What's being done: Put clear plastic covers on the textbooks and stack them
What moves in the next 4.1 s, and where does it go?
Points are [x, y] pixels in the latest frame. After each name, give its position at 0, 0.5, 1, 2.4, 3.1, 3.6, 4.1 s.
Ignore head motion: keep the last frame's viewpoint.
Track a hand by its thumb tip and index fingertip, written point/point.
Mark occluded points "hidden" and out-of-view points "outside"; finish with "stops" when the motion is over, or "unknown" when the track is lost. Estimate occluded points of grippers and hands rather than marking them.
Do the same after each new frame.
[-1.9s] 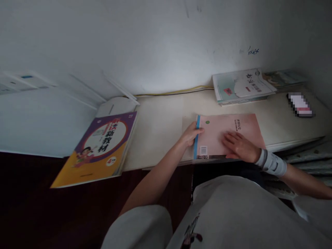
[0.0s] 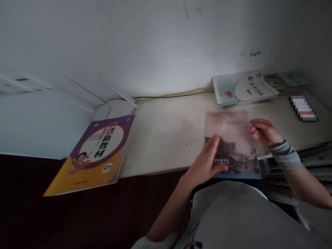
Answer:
pink history textbook: [232, 144] [229, 144] [230, 144] [232, 159] [215, 153] [216, 153] [216, 149]
clear plastic book cover: [229, 142] [168, 136] [175, 144] [172, 148] [166, 149] [175, 147] [170, 148]
left hand: [226, 168]/[220, 138] [159, 165]/[156, 157] [223, 178]/[222, 157] [186, 152]/[182, 137] [178, 155]/[180, 141] [163, 181]/[164, 167] [171, 184]/[171, 181]
right hand: [250, 123]/[248, 125] [234, 146]/[227, 137] [242, 177]/[234, 157] [200, 121]/[201, 122] [196, 111]/[195, 112] stops

